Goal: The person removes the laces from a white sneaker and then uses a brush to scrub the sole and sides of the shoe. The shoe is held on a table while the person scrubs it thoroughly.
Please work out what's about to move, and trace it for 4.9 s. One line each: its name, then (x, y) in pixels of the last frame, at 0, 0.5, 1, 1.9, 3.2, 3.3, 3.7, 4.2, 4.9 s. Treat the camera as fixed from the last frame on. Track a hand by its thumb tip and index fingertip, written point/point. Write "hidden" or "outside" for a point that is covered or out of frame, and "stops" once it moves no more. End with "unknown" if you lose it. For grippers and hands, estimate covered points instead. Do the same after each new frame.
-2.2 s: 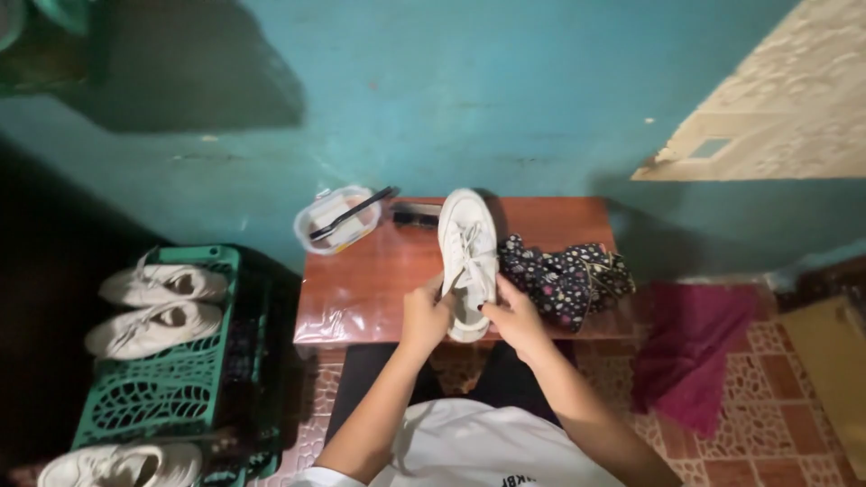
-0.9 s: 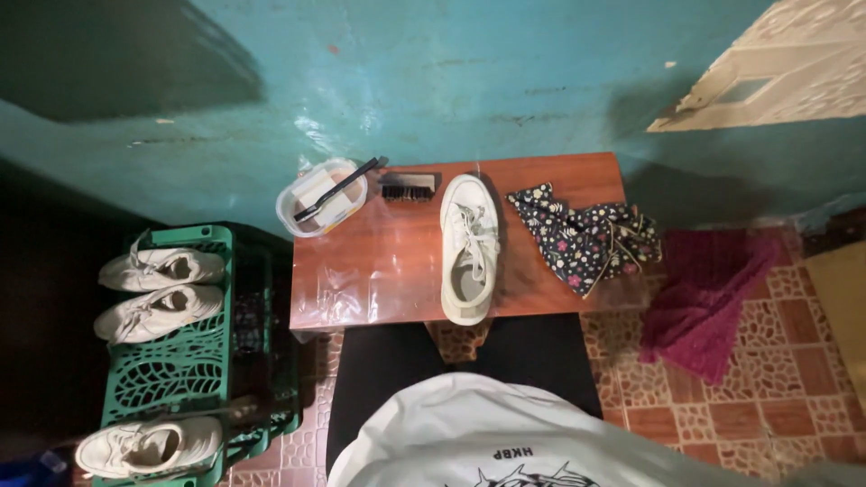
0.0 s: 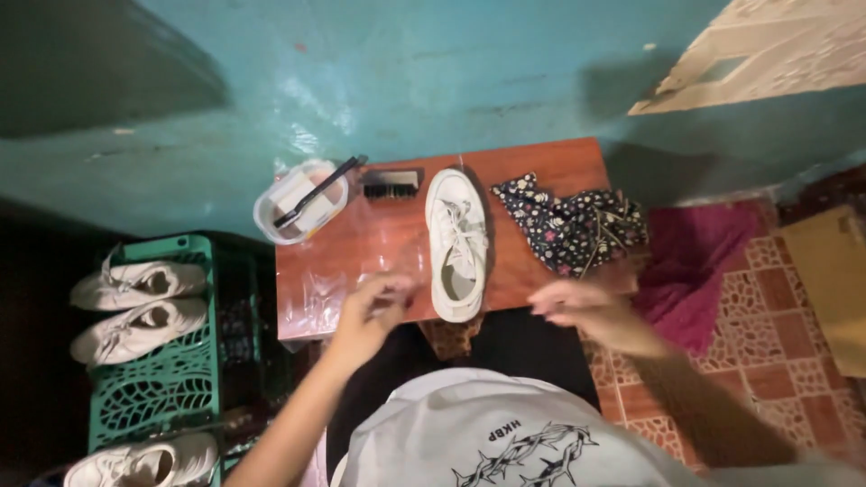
white sneaker: (457, 243) (443, 255) (395, 256) (435, 266) (418, 275) (419, 276) (426, 270) (428, 264) (450, 246)
left hand: (404, 306)/(410, 279) (452, 273)/(443, 243) (397, 263)/(403, 240) (427, 266)/(438, 247) (451, 289)/(449, 258) (454, 294)/(451, 261) (445, 287)/(442, 252) (436, 282)/(436, 252) (435, 278)/(435, 251)
right hand: (520, 314)/(514, 298) (471, 263)/(466, 241) (572, 242)/(567, 234) (476, 347)/(476, 350) (704, 311)/(688, 313) (650, 270)/(638, 258) (467, 275)/(471, 266) (481, 347)/(472, 337) (533, 257)/(552, 210)

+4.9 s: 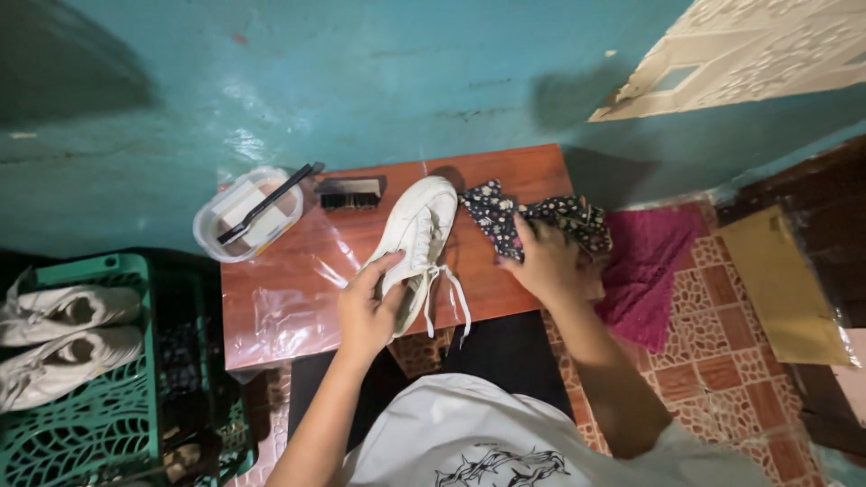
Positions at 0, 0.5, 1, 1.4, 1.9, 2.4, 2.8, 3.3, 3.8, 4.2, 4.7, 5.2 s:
white sneaker: (414, 249) (412, 249) (412, 253) (411, 254) (398, 257) (392, 284) (398, 276) (394, 266) (395, 269) stops
black floral cloth: (541, 223) (518, 197) stops
left hand: (399, 287)/(399, 258) (399, 289)/(398, 259) (396, 283)/(396, 266) (399, 286)/(397, 269) (394, 311)/(379, 278) (411, 334)/(395, 309) (416, 336)/(351, 312) (386, 321)/(336, 294) (387, 322)/(333, 297) (396, 329)/(335, 292) (392, 334)/(332, 285) (396, 336)/(336, 284)
right hand: (500, 261)/(517, 213) (537, 193)/(558, 186) (462, 225)/(461, 214) (441, 279)/(441, 274) (451, 266)/(436, 263) (383, 275)/(364, 252) (413, 269)/(410, 260) (523, 301)/(534, 298) (433, 298)/(432, 286) (423, 294)/(421, 271) (525, 340)/(521, 351) (414, 203)/(406, 184)

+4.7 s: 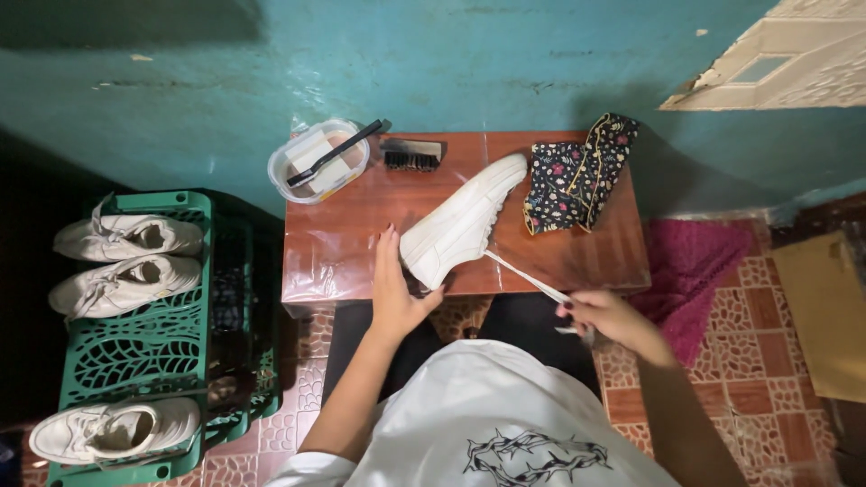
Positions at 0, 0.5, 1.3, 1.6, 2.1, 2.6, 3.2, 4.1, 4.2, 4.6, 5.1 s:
white sneaker: (459, 223) (458, 227) (455, 226) (453, 224) (453, 231) (447, 234) (446, 236) (451, 234) (452, 235) (457, 227) (456, 228)
black shoe brush: (411, 154) (411, 154) (401, 182) (400, 177) (313, 159) (319, 167) (316, 177) (319, 156) stops
right hand: (569, 312)/(563, 323) (481, 161)/(475, 142) (416, 190)/(415, 173) (418, 182)/(419, 175) (341, 151)/(313, 144) (351, 156)/(325, 156) (352, 161)/(324, 162) (345, 166)/(334, 146) (344, 168)/(334, 149) (338, 169)/(335, 150) (337, 171)/(336, 149)

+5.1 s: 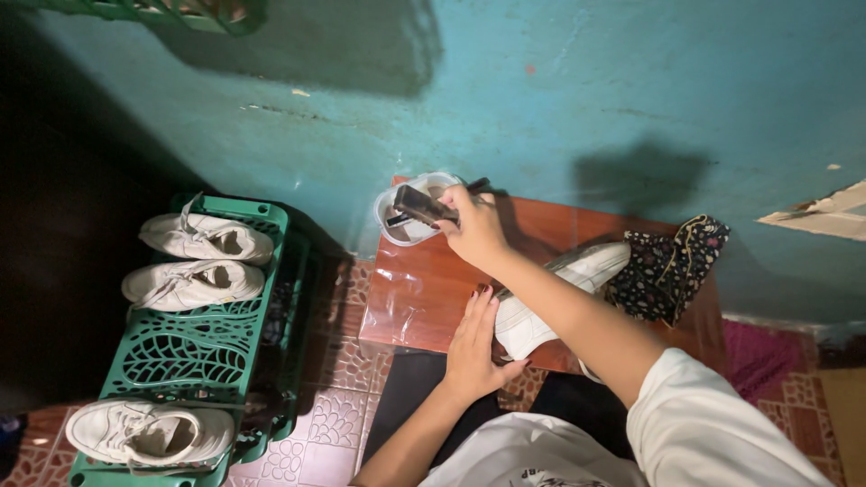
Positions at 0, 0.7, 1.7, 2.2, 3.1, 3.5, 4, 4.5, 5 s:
white sneaker: (552, 303) (550, 304) (553, 307) (558, 303) (561, 296) stops
black shoe brush: (425, 207) (425, 207) (421, 205) (425, 210) (581, 300) (568, 312) (563, 309) (589, 294) (609, 280)
right hand: (438, 222)/(446, 203) (440, 218)/(432, 210) (438, 217)/(433, 210) (442, 221)/(436, 216) (578, 324)/(586, 306) (573, 332)/(572, 319) (563, 334)/(559, 319) (592, 313)/(592, 303) (598, 307)/(597, 291)

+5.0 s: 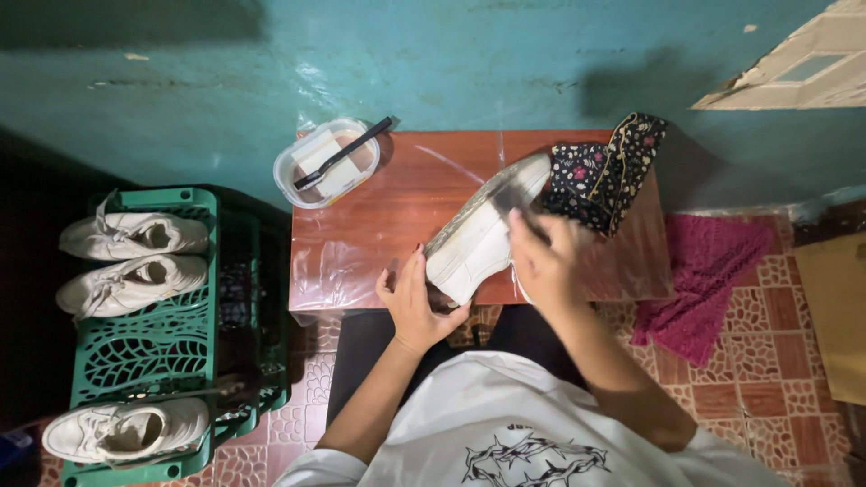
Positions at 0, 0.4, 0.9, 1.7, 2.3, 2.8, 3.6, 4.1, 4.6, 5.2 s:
black shoe brush: (516, 207) (470, 241) (513, 209) (499, 221) (503, 224) (500, 222) (472, 245) (480, 246) (513, 215) (513, 220)
right hand: (509, 237)/(504, 221) (478, 269)/(470, 255) (518, 229)/(511, 224) (493, 238)/(505, 251) (502, 255)/(495, 236) (502, 246)/(494, 231) (482, 277)/(469, 258) (486, 280)/(477, 255) (516, 243)/(511, 221) (516, 250)/(515, 232)

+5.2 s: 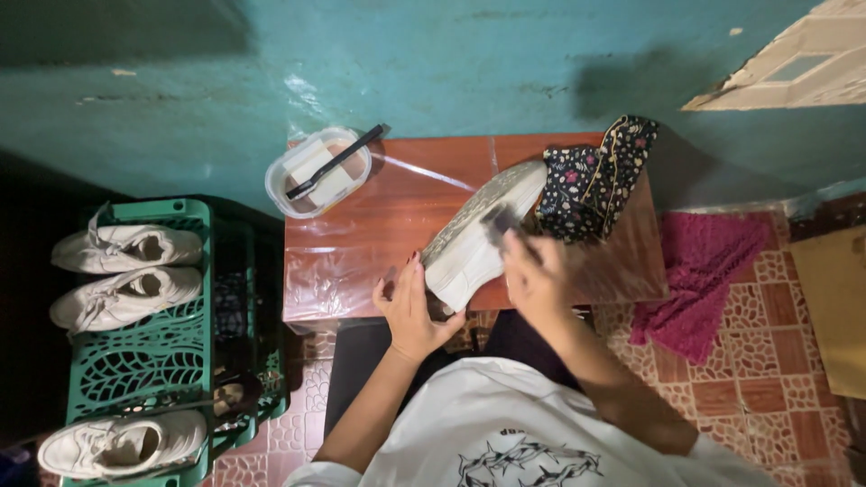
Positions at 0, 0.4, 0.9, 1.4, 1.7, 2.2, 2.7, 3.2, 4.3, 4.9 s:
black shoe brush: (505, 227) (489, 238) (484, 248) (465, 260) (475, 246) (463, 258) (536, 195) (470, 251) (472, 255) (454, 273)
left hand: (467, 303)/(421, 263) (464, 303)/(419, 263) (463, 302)/(417, 263) (458, 304)/(403, 263) (459, 306)/(401, 262) (460, 302)/(409, 264) stops
right hand: (508, 256)/(507, 238) (494, 264)/(490, 250) (497, 266)/(499, 257) (470, 288)/(463, 273) (482, 275)/(478, 261) (466, 270)/(482, 267) (536, 222)/(538, 200) (480, 264)/(487, 261) (480, 278)/(476, 266) (464, 300)/(452, 286)

